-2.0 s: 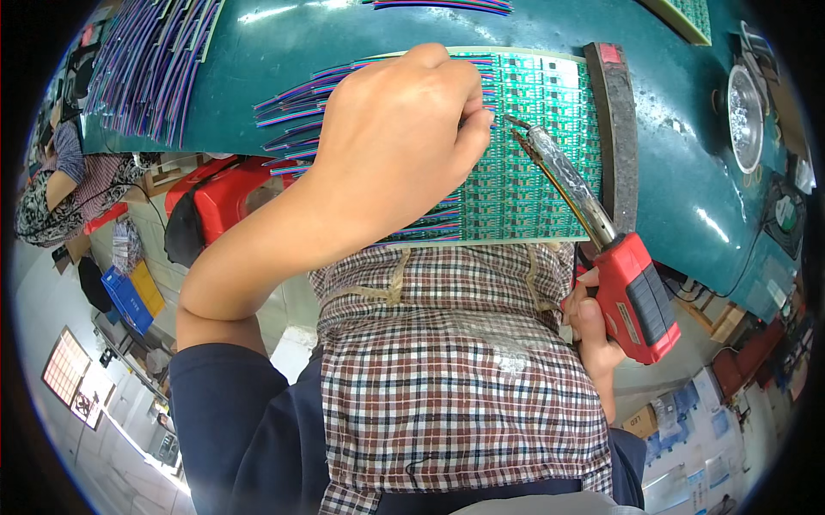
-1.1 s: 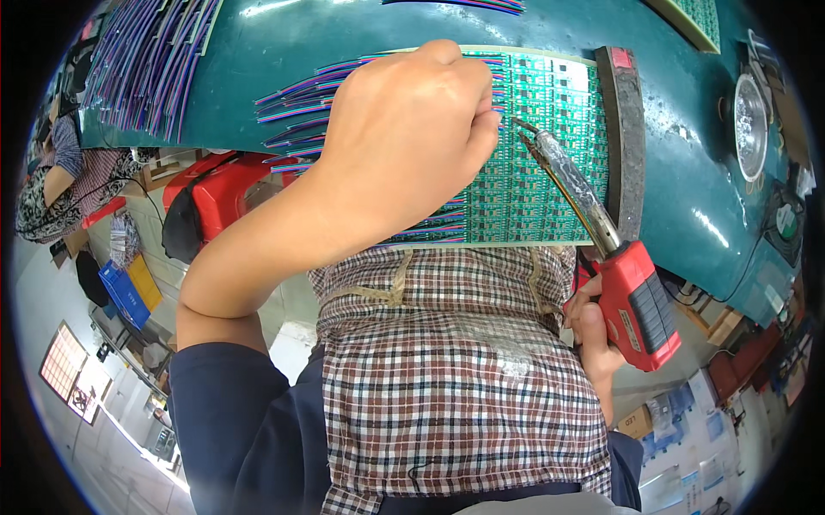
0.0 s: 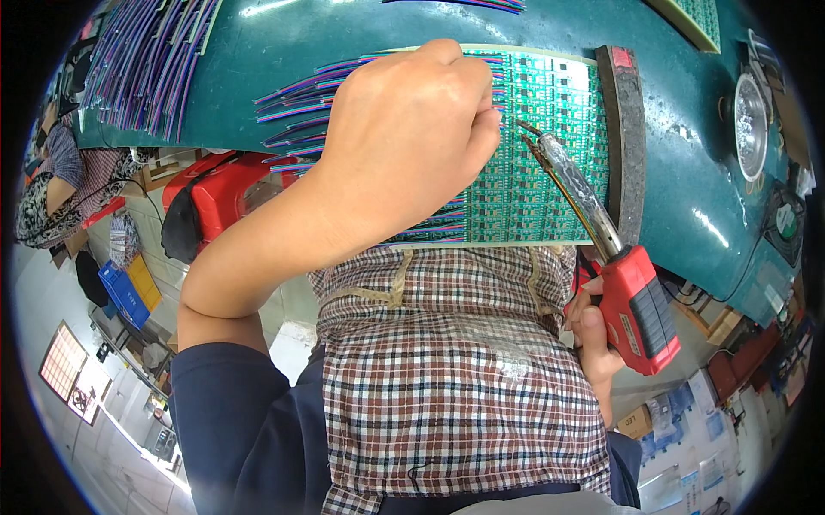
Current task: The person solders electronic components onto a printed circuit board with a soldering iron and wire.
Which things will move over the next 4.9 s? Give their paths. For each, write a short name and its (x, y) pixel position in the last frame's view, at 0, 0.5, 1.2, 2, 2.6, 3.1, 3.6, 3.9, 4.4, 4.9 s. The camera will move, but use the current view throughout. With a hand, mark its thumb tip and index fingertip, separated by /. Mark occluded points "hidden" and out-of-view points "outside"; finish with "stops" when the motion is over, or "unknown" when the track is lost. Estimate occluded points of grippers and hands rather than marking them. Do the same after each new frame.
red soldering gun: (621, 270) (616, 266) (622, 273) (616, 271) (617, 273) (629, 273) (637, 274) stops
right hand: (576, 310)/(587, 284) (574, 305)/(578, 299) (577, 310)/(589, 287) (575, 306)/(576, 305) (573, 310)/(579, 304) (579, 307)/(584, 306) (589, 308)/(593, 304) (591, 307)/(595, 301) (594, 302)/(596, 301) (595, 297)/(592, 301)

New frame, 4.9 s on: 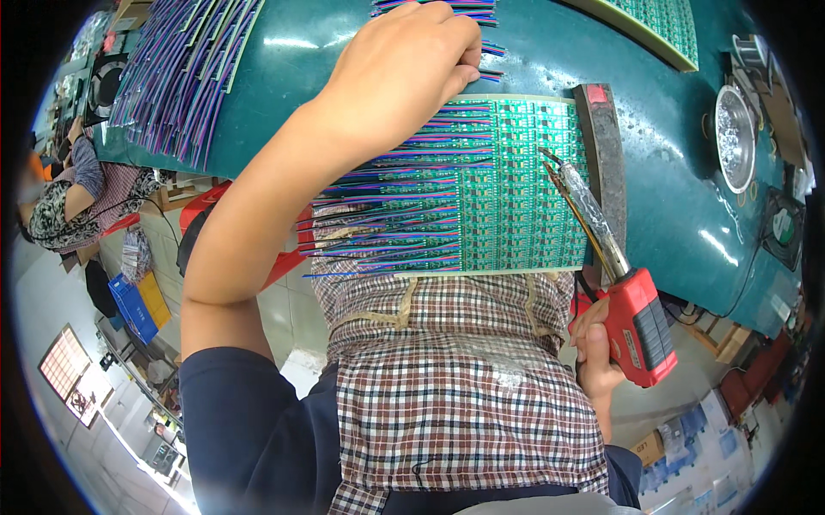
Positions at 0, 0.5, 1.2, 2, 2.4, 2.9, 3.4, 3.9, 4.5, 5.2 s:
red soldering gun: (627, 290) (629, 296) (601, 289) (604, 293) stops
multicolored ribbon wire: (487, 51) (496, 34) hidden hidden hidden hidden hidden hidden hidden hidden
left hand: (470, 70)/(460, 55) (471, 41)/(461, 29) (475, 164)/(452, 165) (475, 164)/(454, 163) (477, 164)/(456, 163) (478, 164)/(457, 163) (479, 164)/(457, 165) (479, 167)/(458, 165) stops
right hand: (588, 319)/(586, 324) (590, 324)/(586, 330) (563, 330)/(569, 309) (565, 331)/(571, 323) (565, 330)/(571, 328) (566, 334)/(568, 331) (564, 336)/(569, 332) (565, 340)/(574, 313) (562, 337)/(565, 324) (567, 335)/(571, 331)

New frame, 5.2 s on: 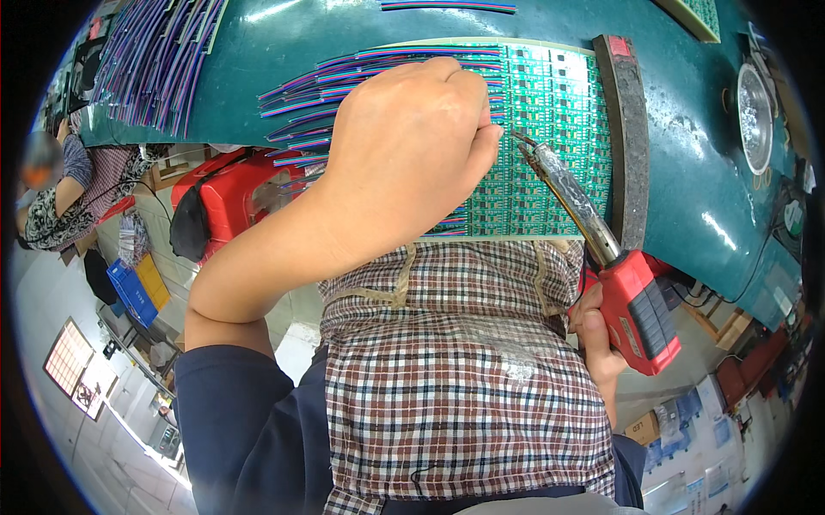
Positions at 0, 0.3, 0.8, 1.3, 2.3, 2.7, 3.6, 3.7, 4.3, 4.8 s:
red soldering gun: (621, 272) (621, 271) (641, 269) (786, 301) (692, 292) (642, 287) (613, 262) (621, 266) (616, 267) (625, 269)
multicolored ribbon wire: hidden hidden hidden hidden outside (498, 138) (467, 136) stops
left hand: (483, 127)/(462, 120) (486, 130)/(462, 122) (478, 139)/(457, 134) (481, 125)/(464, 119) (483, 2)/outside (486, 129)/(464, 122) stops
right hand: (577, 310)/(581, 307) (578, 310)/(580, 309) (599, 307)/(597, 296) (745, 290)/(750, 271) (646, 319)/(657, 287) (591, 328)/(603, 289) (575, 306)/(578, 298) (577, 307)/(580, 300) (574, 309)/(582, 301) (582, 314)/(591, 284)

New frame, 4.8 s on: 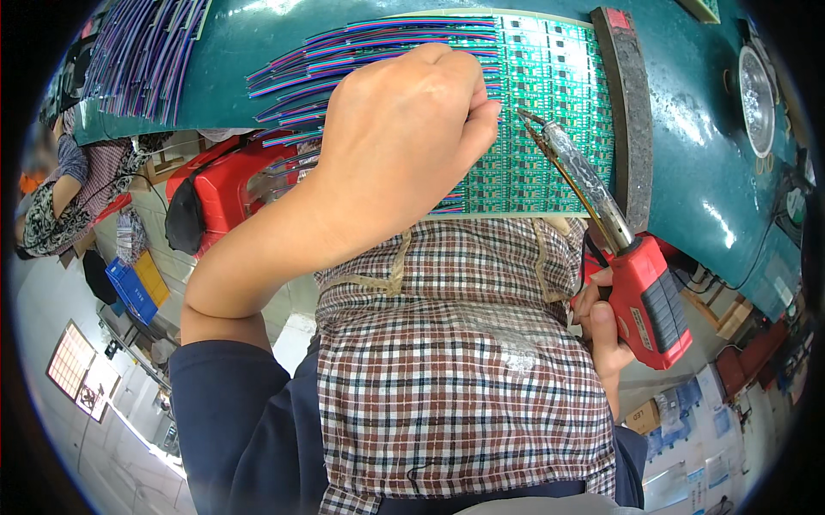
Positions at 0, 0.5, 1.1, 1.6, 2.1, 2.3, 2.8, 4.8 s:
red soldering gun: (632, 257) (625, 258) (629, 262) (625, 264) (624, 263) (623, 262) (634, 267) (616, 248)
left hand: (484, 107)/(457, 104) (490, 109)/(458, 107) (489, 110)/(458, 108) (488, 115)/(458, 111) (489, 114)/(462, 101) (491, 114)/(462, 105) (488, 114)/(461, 113) (470, 116)/(443, 113)
right hand: (588, 304)/(597, 273) (580, 303)/(586, 292) (582, 307)/(592, 280) (579, 309)/(586, 287) (578, 309)/(584, 299) (578, 307)/(583, 296) (584, 309)/(591, 299) (583, 297)/(588, 273)

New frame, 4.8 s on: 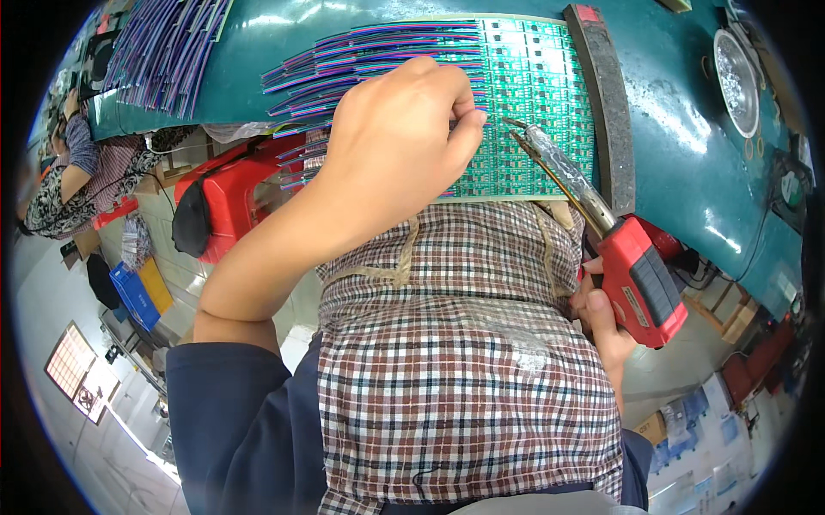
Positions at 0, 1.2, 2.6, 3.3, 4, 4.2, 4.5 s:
red soldering gun: (617, 241) (611, 242) (616, 252) (614, 257) (640, 264) stops
multicolored ribbon wire: (454, 122) hidden hidden hidden hidden (424, 127) (424, 127)
left hand: (473, 116)/(449, 114) (471, 111)/(448, 112) (472, 118)/(451, 117) (480, 121)/(458, 119) (473, 88)/(453, 84) outside outside
right hand: (587, 290)/(592, 268) (574, 291)/(579, 281) (574, 298)/(579, 287) (575, 300)/(578, 296) (596, 300)/(600, 292) stops

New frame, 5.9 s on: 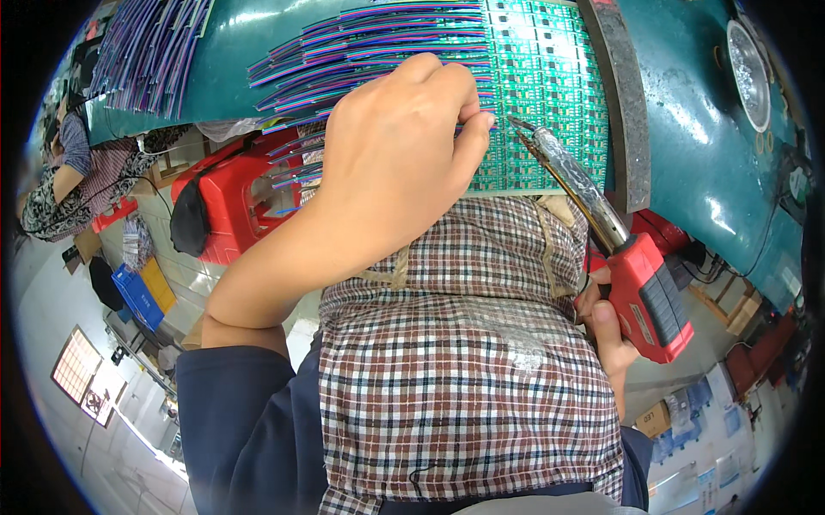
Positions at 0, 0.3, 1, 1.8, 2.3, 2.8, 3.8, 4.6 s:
multicolored ribbon wire: (460, 127) (459, 127) (460, 128) (462, 129) (458, 127) (460, 128) (462, 129) (420, 130)
left hand: (478, 115)/(452, 119) (476, 112)/(450, 120) (476, 110)/(448, 119) (477, 110)/(453, 120) (479, 115)/(453, 119) (480, 116)/(455, 117) (479, 118)/(455, 119) outside
right hand: (590, 302)/(597, 276) (583, 299)/(589, 284) (584, 297)/(587, 285) (586, 300)/(592, 293) (587, 310)/(594, 276) (583, 304)/(589, 288) (583, 308)/(588, 297) (597, 304)/(595, 295)

